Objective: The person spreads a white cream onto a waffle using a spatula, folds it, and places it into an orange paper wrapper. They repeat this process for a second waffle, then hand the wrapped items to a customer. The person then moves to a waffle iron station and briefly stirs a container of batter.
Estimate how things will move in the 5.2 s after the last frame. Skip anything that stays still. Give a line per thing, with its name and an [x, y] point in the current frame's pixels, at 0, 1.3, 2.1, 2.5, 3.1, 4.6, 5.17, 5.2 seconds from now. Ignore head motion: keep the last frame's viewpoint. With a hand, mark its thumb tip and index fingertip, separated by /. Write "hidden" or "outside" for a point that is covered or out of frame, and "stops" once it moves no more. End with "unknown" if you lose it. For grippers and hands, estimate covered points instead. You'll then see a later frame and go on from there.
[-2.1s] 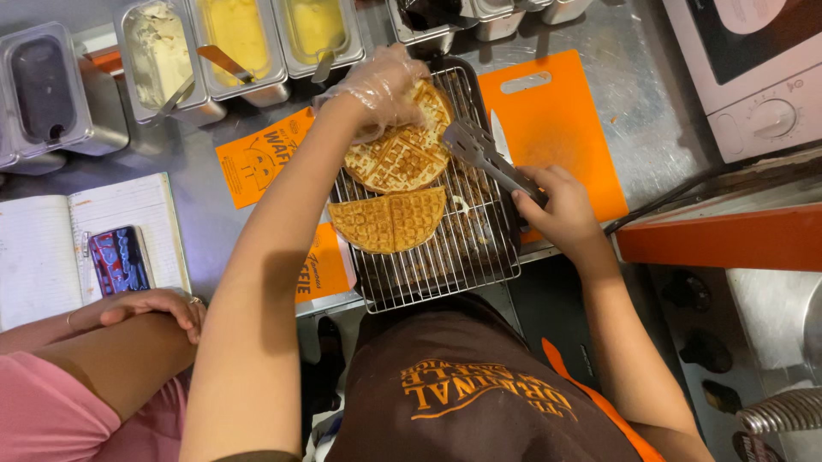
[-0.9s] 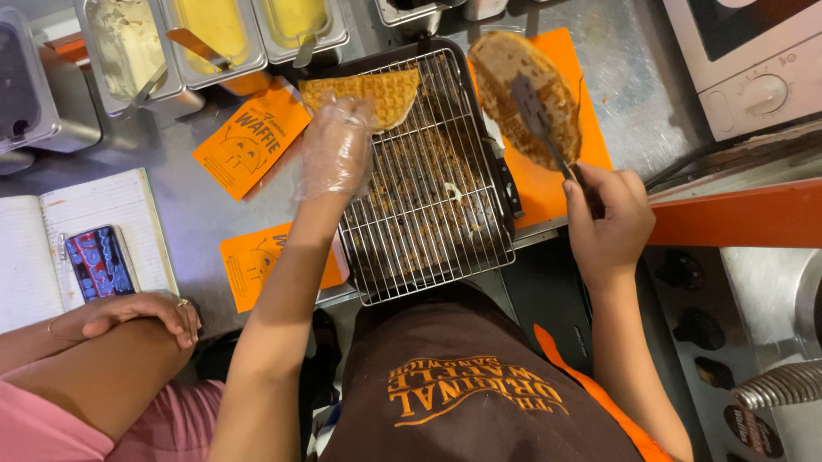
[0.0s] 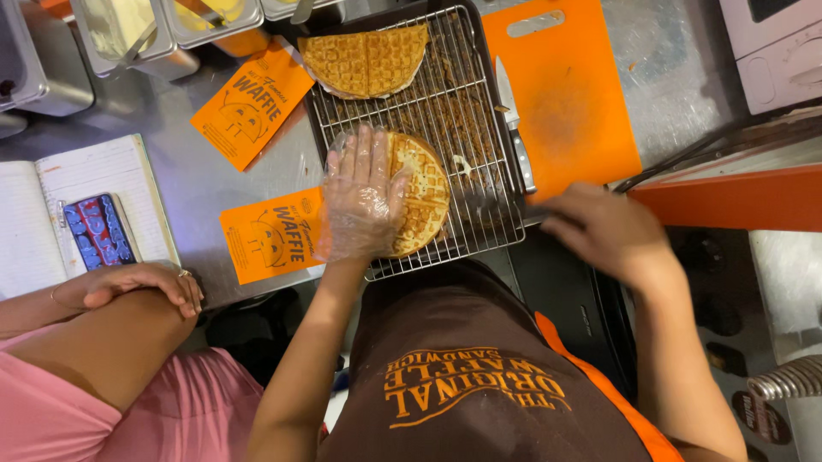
round waffle: [401, 195] [388, 191] [434, 192] [450, 162] [383, 194] [393, 184] stops
slotted metal tongs: [511, 209] [476, 174] [485, 197] [477, 167] [558, 121] hidden hidden hidden
metal spreading spatula: [136, 46] [136, 46] [136, 46] [136, 46] [136, 46] [124, 29] [104, 5] [104, 7]
left hand: [403, 176]/[378, 135] [336, 160]/[327, 142] [434, 191]/[447, 178] [359, 186]/[329, 105] [357, 165]/[335, 132] [118, 70]/[116, 66] [111, 70]/[112, 69] [111, 70]/[112, 69]
right hand: [548, 227]/[541, 203] [497, 209]/[505, 195] [504, 227]/[498, 189] [507, 219]/[514, 222] [555, 165]/[574, 153] outside stops

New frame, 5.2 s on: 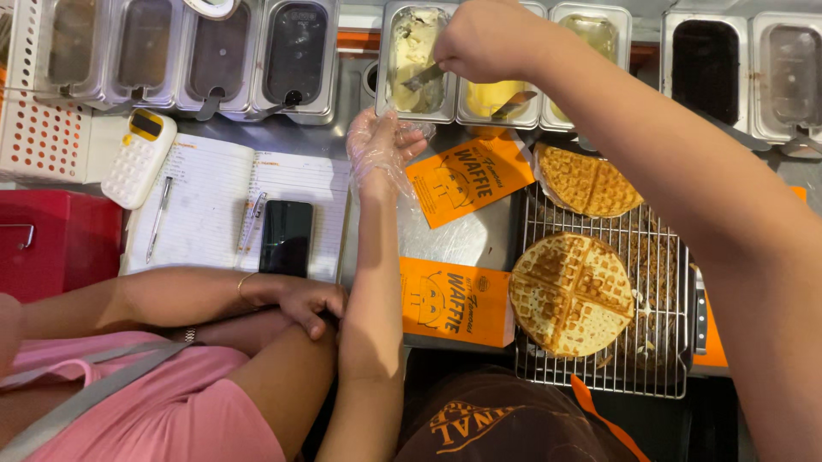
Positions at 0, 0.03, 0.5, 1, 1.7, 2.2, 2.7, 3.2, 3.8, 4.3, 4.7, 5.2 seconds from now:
metal spreading spatula: [430, 73] [431, 74] [457, 64] [542, 159] [652, 282] [655, 271] [657, 280] [650, 312] [666, 304] [655, 276] [639, 292] [632, 302]
left hand: [390, 112]/[377, 107] [390, 113]/[378, 107] [379, 113]/[386, 110] [375, 136]/[370, 131] [567, 249]/[572, 212] [576, 248]/[581, 212] [576, 246]/[584, 212] [578, 245]/[583, 212] stops
right hand: [451, 67]/[447, 65] [451, 69]/[447, 65] [487, 42]/[483, 44] [633, 45]/[646, 72] [682, 315]/[680, 296] [678, 299]/[681, 282] [684, 317]/[683, 297] [679, 347]/[676, 324] [707, 339]/[697, 313] [687, 313]/[679, 290] [678, 325]/[667, 303] [670, 337]/[657, 312]

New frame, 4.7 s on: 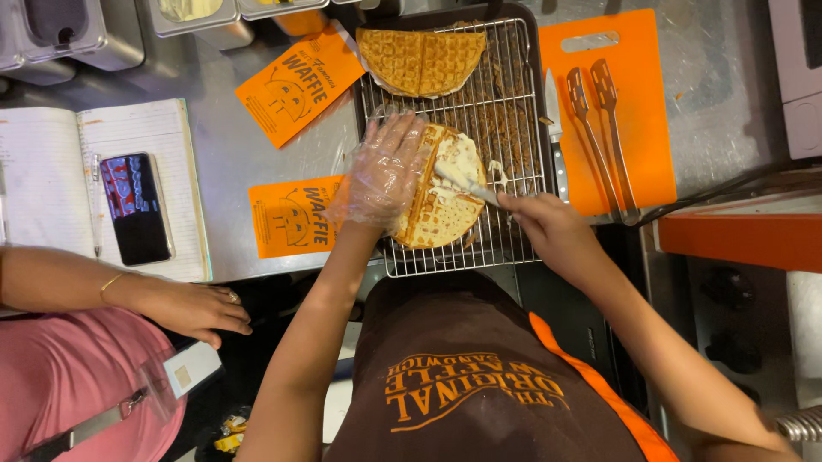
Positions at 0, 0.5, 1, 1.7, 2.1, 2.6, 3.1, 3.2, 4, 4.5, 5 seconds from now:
metal spreading spatula: [475, 190] [470, 201] [498, 198] [490, 167] [489, 173] [502, 180] [461, 233] [453, 250] [500, 230] [462, 260] [464, 246]
right hand: [520, 214]/[507, 194] [517, 227]/[500, 206] [553, 223]/[531, 201] [522, 204]/[516, 181] [520, 222]/[513, 191] [552, 223]/[529, 192] [510, 272]/[482, 239] [510, 291]/[480, 258] [546, 273]/[530, 246] [514, 292]/[496, 266] [519, 271]/[494, 246]

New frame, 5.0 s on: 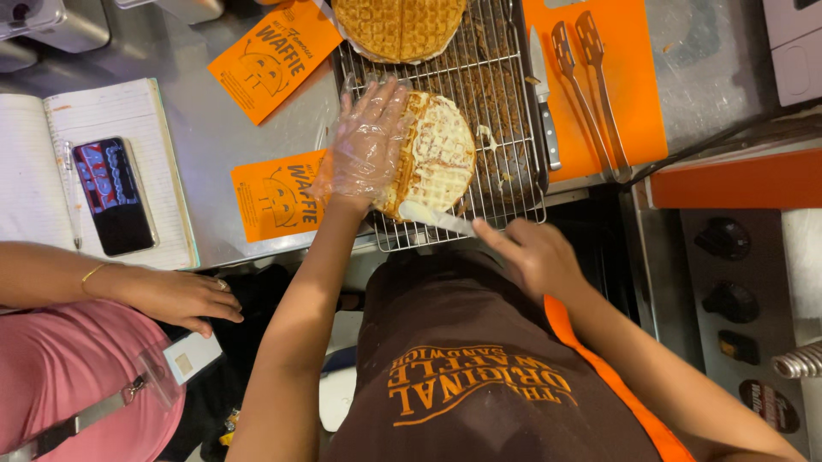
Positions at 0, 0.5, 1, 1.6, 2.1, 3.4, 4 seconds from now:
round waffle: [415, 157] [415, 157] [415, 157] [415, 157] [415, 157] [415, 157] [393, 150]
metal spreading spatula: [446, 222] [492, 191] [505, 182] outside outside outside [432, 179]
left hand: [396, 126]/[403, 86] [395, 126]/[399, 88] [388, 125]/[392, 86] [151, 46]/[146, 31] [153, 31]/[139, 5] [104, 41]/[96, 29] [356, 160]/[335, 113]
right hand: [503, 245]/[476, 220] [549, 222]/[523, 196] [556, 219]/[541, 191] outside outside outside [496, 215]/[475, 191]

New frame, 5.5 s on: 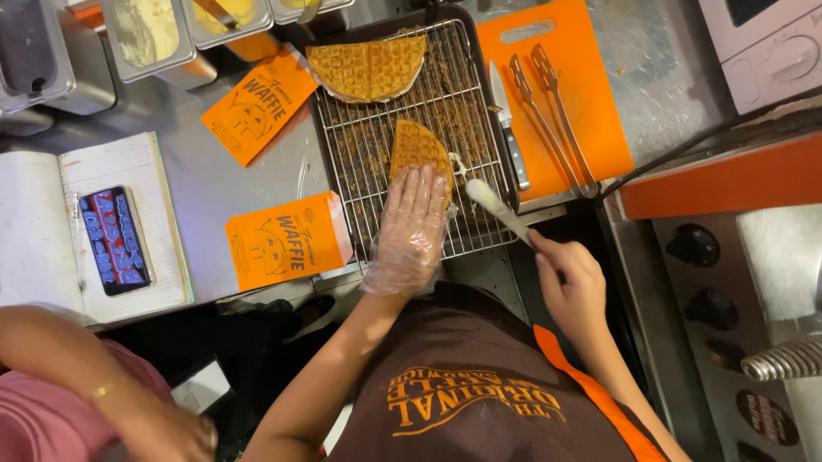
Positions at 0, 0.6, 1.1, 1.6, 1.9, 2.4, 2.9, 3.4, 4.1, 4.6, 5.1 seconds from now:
round waffle: [421, 158] [412, 169] [402, 182] stops
slotted metal tongs: [554, 121] [554, 121] [554, 121] [554, 121] [554, 121] [554, 121] [554, 121] [554, 121] [554, 121] [569, 136] [578, 128]
metal spreading spatula: [503, 214] [325, 142] [228, 107] [125, 69] stops
orange paper wrapper: [288, 240] [288, 240] [288, 240] [288, 240] [288, 240] [288, 240] [288, 240] [288, 240] [298, 244] [299, 227] [318, 204]
left hand: [443, 214]/[438, 178] [457, 211]/[451, 189] [368, 222]/[364, 190] [242, 241]/[338, 206] [349, 277]/[424, 246] [388, 294]/[452, 290] [441, 308]/[451, 284] [447, 276]/[445, 257] [334, 252]/[313, 206] [288, 203]/[289, 168] [336, 173]/[335, 159]
right hand: [539, 254]/[535, 234] [392, 180]/[369, 148] [160, 60]/[160, 60] [350, 204]/[345, 194] [544, 237]/[534, 245] [521, 287]/[517, 275] [463, 278]/[456, 271] [456, 253]/[462, 247] [550, 229]/[548, 222] [584, 186]/[603, 167] [585, 182]/[599, 165]

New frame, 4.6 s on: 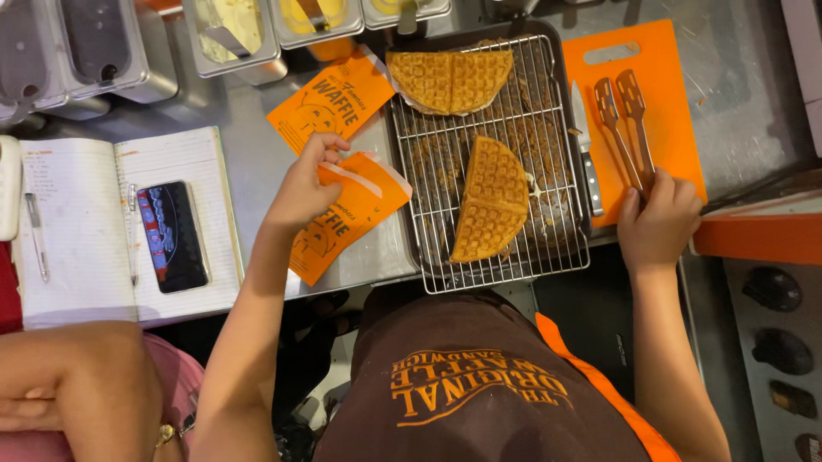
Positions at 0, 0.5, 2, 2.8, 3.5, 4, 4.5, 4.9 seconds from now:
round waffle: [492, 199] [492, 199] [492, 199] [492, 199] [492, 199] [492, 199] [435, 170] [444, 179]
slotted metal tongs: [629, 141] [647, 134] [517, 257] [514, 283] [535, 335] [582, 253] [509, 193] [522, 222]
orange paper wrapper: [347, 212] [371, 190] [318, 215] [370, 242] [436, 264] [268, 224] [285, 232] [265, 211]
left hand: [338, 187]/[343, 152] [390, 160]/[390, 147] [371, 175]/[392, 144] [380, 206]/[399, 182] [442, 346]/[348, 175] [250, 219]/[182, 174] [263, 222]/[210, 174] [218, 223]/[176, 180]
right hand: [632, 195]/[655, 177] [640, 189]/[656, 173] [569, 272]/[566, 246] [550, 283]/[547, 259] [521, 307]/[494, 301] [616, 274]/[604, 278] [546, 195]/[541, 209] [563, 232]/[556, 241]

